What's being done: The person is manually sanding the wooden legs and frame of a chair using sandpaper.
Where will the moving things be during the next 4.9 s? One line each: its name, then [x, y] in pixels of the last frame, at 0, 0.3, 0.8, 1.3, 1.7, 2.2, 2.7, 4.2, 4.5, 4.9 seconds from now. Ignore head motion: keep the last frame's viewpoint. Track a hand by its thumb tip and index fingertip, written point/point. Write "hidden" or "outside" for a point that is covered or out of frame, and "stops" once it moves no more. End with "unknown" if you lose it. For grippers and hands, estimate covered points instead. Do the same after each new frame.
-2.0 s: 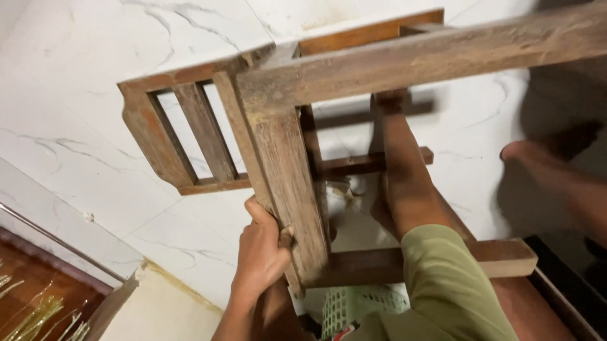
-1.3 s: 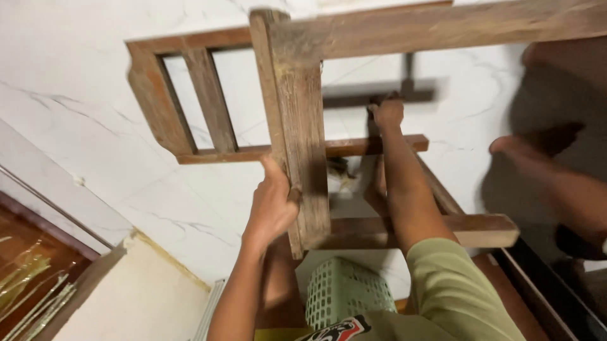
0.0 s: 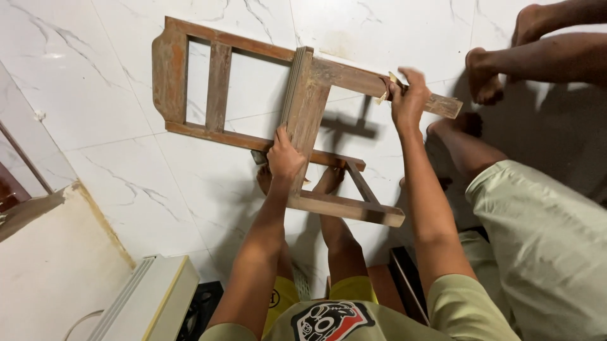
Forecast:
reddish-brown piece of sandpaper: [391, 87] [374, 79] [429, 94] [400, 90] [431, 95] [389, 87] [429, 98] [405, 82] [396, 85] [395, 85]
left hand: [293, 151]/[285, 128] [296, 153]/[286, 125] [296, 154]/[284, 127] [295, 151]/[287, 125] [293, 150]/[286, 124] [294, 150]/[285, 128] [293, 151]/[285, 127] [296, 150]/[275, 122] [307, 157]/[283, 130] [316, 161]/[293, 130]
right hand: [396, 86]/[399, 67] [371, 86]/[380, 67] [403, 94]/[429, 78] [382, 98]/[412, 80] [407, 101]/[441, 84] [367, 101]/[404, 77] [401, 97]/[433, 84] [397, 92]/[421, 77] [398, 93]/[407, 82] [386, 104]/[413, 87]

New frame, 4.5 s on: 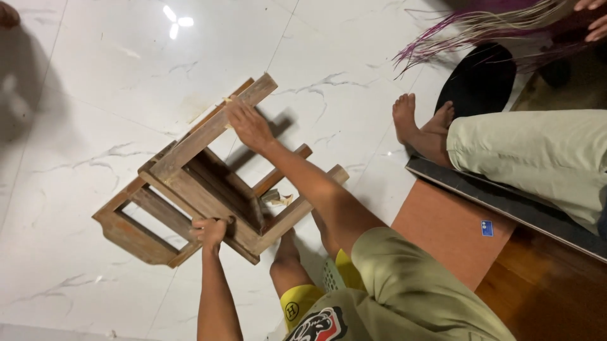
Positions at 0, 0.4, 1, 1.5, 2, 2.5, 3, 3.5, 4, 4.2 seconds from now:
reddish-brown piece of sandpaper: [234, 105] [231, 108] [237, 105] [246, 99] [214, 124] [233, 112] [246, 102] [249, 104] [257, 93] [213, 124]
right hand: [229, 121]/[224, 109] [229, 136]/[227, 110] [226, 132]/[230, 102] [229, 129]/[237, 99] [227, 138]/[218, 112] [231, 130]/[229, 108] [234, 125]/[245, 102] [244, 122]/[249, 98] [246, 111]/[255, 92] [205, 153]/[212, 125]

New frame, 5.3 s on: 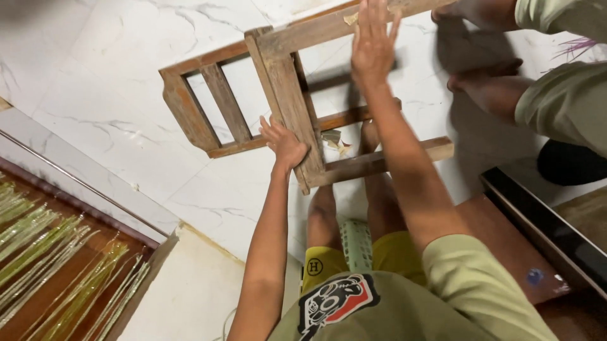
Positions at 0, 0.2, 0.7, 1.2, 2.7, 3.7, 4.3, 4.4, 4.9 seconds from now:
reddish-brown piece of sandpaper: [363, 14] [294, 40] [341, 24] [380, 14] outside [300, 39] [272, 40] [287, 47] [303, 33]
right hand: [356, 26]/[364, 0] [302, 61]/[301, 35] [339, 55]/[334, 28] [366, 40]/[372, 16] [416, 17]/outside [298, 71]/[287, 35] [268, 71]/[266, 43] [288, 66]/[281, 42] [289, 47]/[307, 43]

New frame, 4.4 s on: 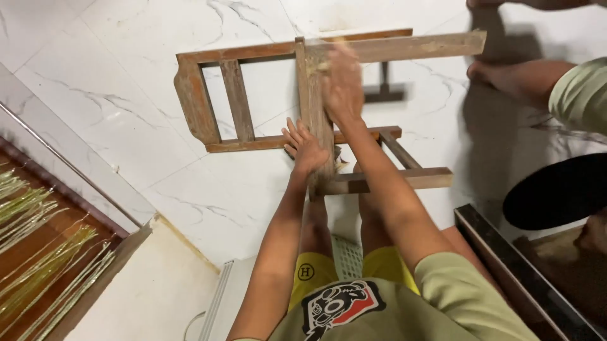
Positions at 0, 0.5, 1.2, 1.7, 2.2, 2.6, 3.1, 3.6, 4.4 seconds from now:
reddish-brown piece of sandpaper: [334, 54] [355, 44] [329, 52] [324, 41] [318, 45] [318, 33] [339, 42] [312, 45] [337, 43]
right hand: [329, 72]/[330, 48] [338, 55]/[355, 54] [343, 88]/[331, 57] [345, 83]/[320, 51] [332, 87]/[308, 57] [335, 78]/[310, 41] [355, 93]/[323, 52] [322, 71]/[308, 75] [350, 82]/[322, 53]

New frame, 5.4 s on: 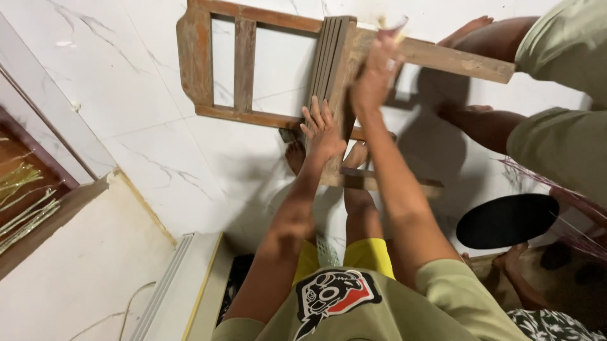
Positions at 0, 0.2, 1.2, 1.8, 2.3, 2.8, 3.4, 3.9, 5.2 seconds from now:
reddish-brown piece of sandpaper: [390, 34] [369, 30] [361, 31] [470, 53] [471, 54] [414, 129] [319, 163] [317, 169] [319, 112]
left hand: [330, 141]/[322, 103] [330, 144]/[320, 104] [329, 143]/[321, 101] [329, 140]/[318, 102] [331, 143]/[321, 101] [331, 183]/[313, 158] [289, 210]/[285, 193] [254, 249]/[247, 231] [310, 161]/[310, 146]
right hand: [377, 59]/[360, 60] [369, 84]/[364, 41] [363, 72]/[363, 44] [445, 75]/[459, 54] [457, 68]/[458, 58] [413, 129]/[413, 124] [309, 175]/[311, 170] [307, 171]/[311, 167] [320, 123]/[320, 115]

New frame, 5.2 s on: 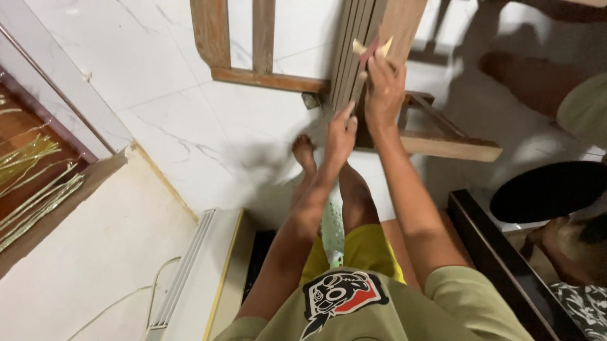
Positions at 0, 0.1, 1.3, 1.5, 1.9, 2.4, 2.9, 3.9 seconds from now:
reddish-brown piece of sandpaper: [371, 51] [374, 50] hidden hidden [384, 9] [359, 95] [352, 125] [366, 132]
left hand: [351, 118]/[352, 100] [357, 128]/[352, 110] [354, 131]/[351, 115] [357, 131]/[351, 115] [347, 138]/[345, 127] [307, 161]/[306, 154] [281, 182]/[280, 174] [309, 171]/[311, 157]
right hand: [371, 66]/[373, 53] [363, 66]/[373, 61] [408, 7]/outside unknown

